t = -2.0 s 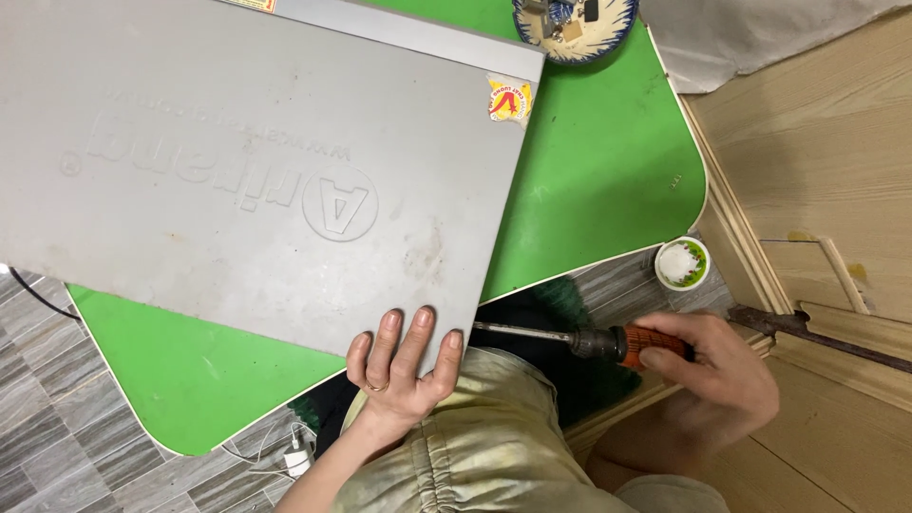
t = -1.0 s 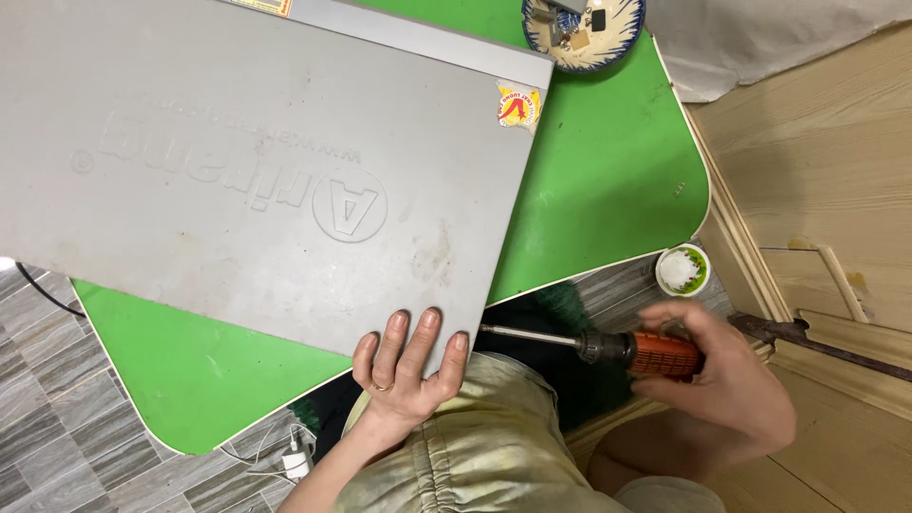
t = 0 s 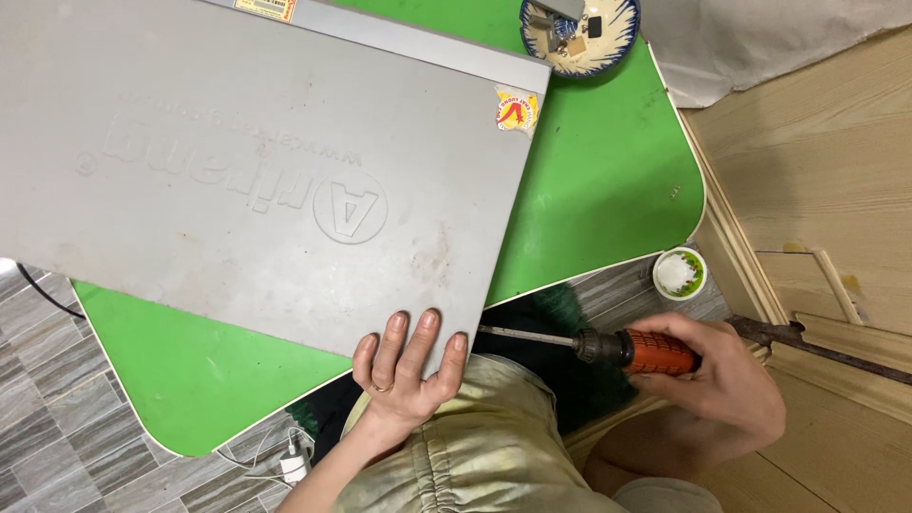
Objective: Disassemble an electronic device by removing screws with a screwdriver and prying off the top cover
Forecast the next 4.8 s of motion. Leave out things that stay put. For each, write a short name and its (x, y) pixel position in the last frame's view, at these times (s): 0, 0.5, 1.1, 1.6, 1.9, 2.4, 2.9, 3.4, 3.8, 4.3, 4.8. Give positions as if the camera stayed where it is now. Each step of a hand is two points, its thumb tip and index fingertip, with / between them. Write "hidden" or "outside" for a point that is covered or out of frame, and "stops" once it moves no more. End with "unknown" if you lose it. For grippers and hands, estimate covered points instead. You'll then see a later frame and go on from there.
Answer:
silver DVD player: (232, 164) (232, 165) (231, 161) (230, 161) (232, 162) (229, 160) (232, 160) (232, 159) (233, 160) (234, 160) (251, 158)
orange-handled screwdriver: (610, 349) (605, 355) (606, 345) (604, 352) (608, 346) (602, 360) (611, 348) (609, 354) (603, 342) (609, 347) (651, 336)
right hand: (639, 390)/(623, 333) (638, 384)/(620, 360) (635, 380)/(624, 331) (636, 385)/(620, 332) (645, 392)/(636, 329) (651, 383)/(624, 362) (652, 388)/(648, 327) (655, 386)/(630, 350) (654, 361)/(630, 358) (647, 386)/(641, 327) (688, 380)/(674, 307)

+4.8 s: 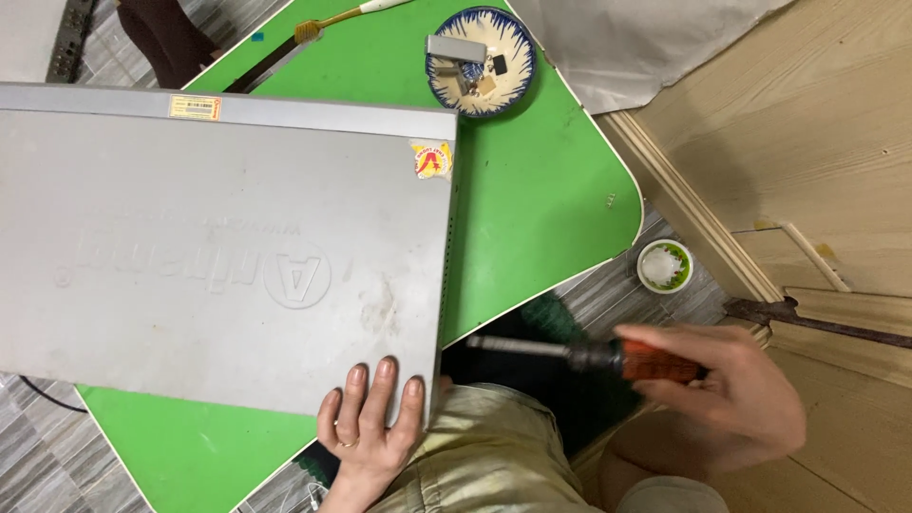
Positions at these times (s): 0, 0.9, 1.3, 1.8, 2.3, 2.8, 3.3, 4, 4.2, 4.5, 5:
silver DVD player: (190, 251) (185, 247) (184, 247) (179, 248) (174, 251) (166, 249) (171, 247) (170, 254) (167, 251) (165, 252) (172, 252)
orange-handled screwdriver: (601, 356) (591, 214) (589, 213) (587, 212) (586, 222) (582, 215) (589, 197) stops
left hand: (422, 378)/(415, 375) (441, 393)/(413, 377) (439, 393)/(415, 378) (430, 394)/(416, 379) stops
right hand: (645, 395)/(616, 325) (612, 253)/(621, 196) (608, 252)/(620, 195) (609, 245)/(635, 195) (619, 268)/(647, 208) (634, 235)/(635, 215) (651, 227)/(660, 185) (653, 230)/(668, 177) (651, 221)/(654, 186) (653, 206)/(648, 201) (644, 220)/(645, 196)

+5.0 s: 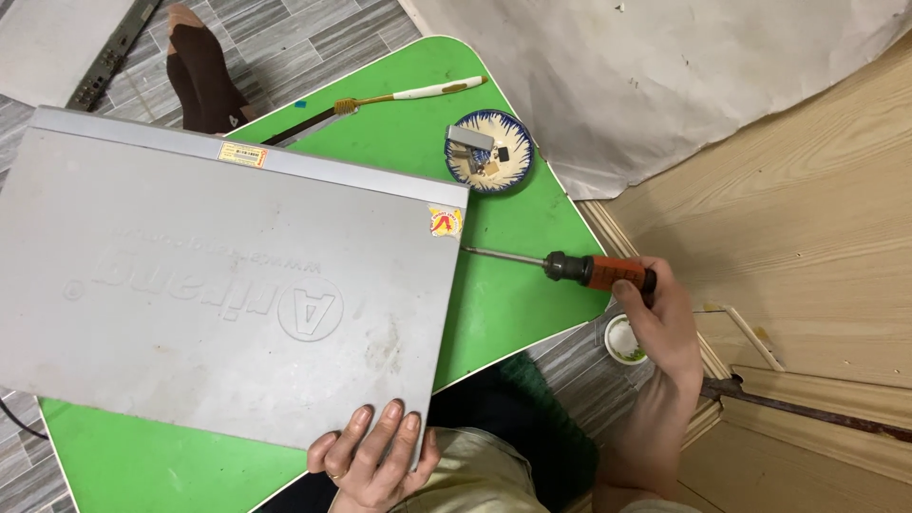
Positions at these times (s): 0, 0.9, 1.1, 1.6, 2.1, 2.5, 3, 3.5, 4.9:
silver DVD player: (211, 279) (212, 277) (215, 279) (216, 277) (220, 273) (225, 273) (235, 281) (260, 276) (263, 288)
orange-handled screwdriver: (571, 268) (578, 262) (579, 264) (579, 264) (584, 268) (638, 278) (592, 247) (563, 241) (562, 232)
left hand: (430, 435)/(417, 415) (431, 429)/(421, 416) (430, 429)/(421, 415) (431, 428)/(421, 415) (433, 425)/(422, 411) (435, 426)/(427, 409) (426, 461)/(403, 447) (403, 463)/(397, 433) (405, 440)/(427, 398)
right hand: (617, 290)/(617, 270) (632, 290)/(635, 252) (631, 292)/(629, 267) (633, 275)/(623, 274) (634, 283)/(625, 282) (691, 292)/(681, 296) (617, 290)/(631, 267) (531, 303)/(584, 247) (324, 191)/(386, 178)

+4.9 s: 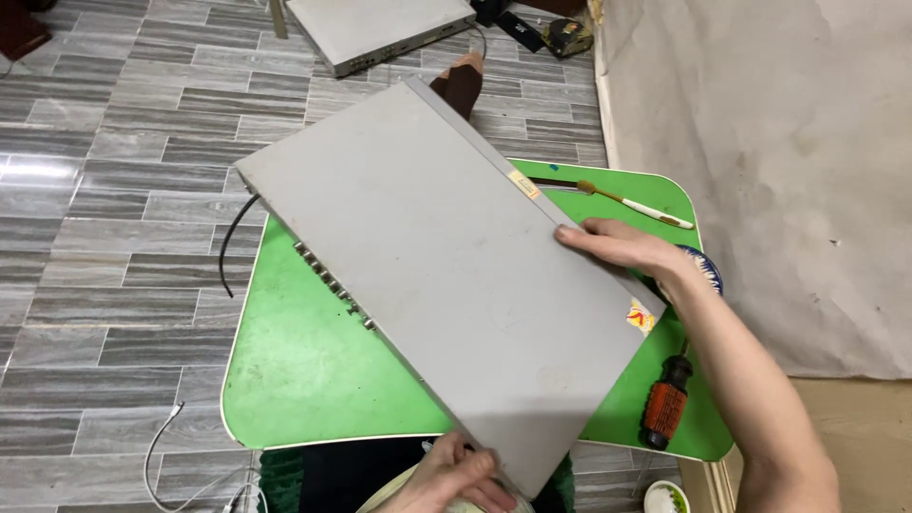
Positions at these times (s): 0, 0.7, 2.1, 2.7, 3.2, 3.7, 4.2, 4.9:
silver DVD player: (446, 264) (440, 265) (346, 245) (376, 246) (390, 211) (401, 230) (378, 239) (349, 261)
left hand: (491, 464)/(494, 440) (483, 466)/(476, 419) (146, 430)/(155, 384) (207, 325)/(199, 293) (155, 235)/(200, 236) (187, 395)/(162, 390) (295, 438)/(234, 407) (334, 486)/(252, 415)
right hand: (562, 233)/(580, 250) (555, 251)/(569, 258) (493, 386)/(500, 338) (489, 379)/(491, 336) (468, 353)/(467, 330) (482, 328)/(459, 338) (488, 338)/(427, 343) (600, 238)/(587, 239)

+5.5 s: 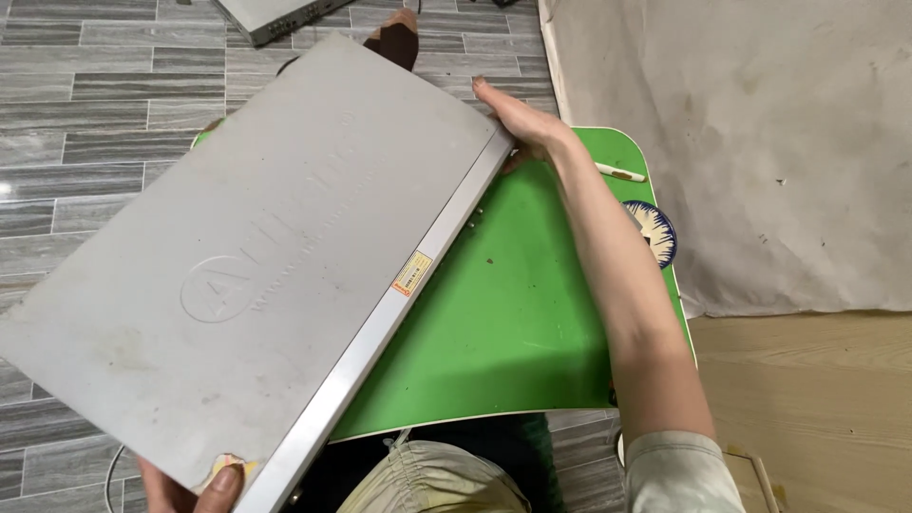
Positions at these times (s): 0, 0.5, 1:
silver DVD player: (278, 249) (265, 270) (288, 227)
left hand: (239, 482)/(164, 397) (82, 430)/(67, 392) outside
right hand: (478, 81)/(480, 90) (521, 111)/(499, 126) (579, 75)/(545, 108)

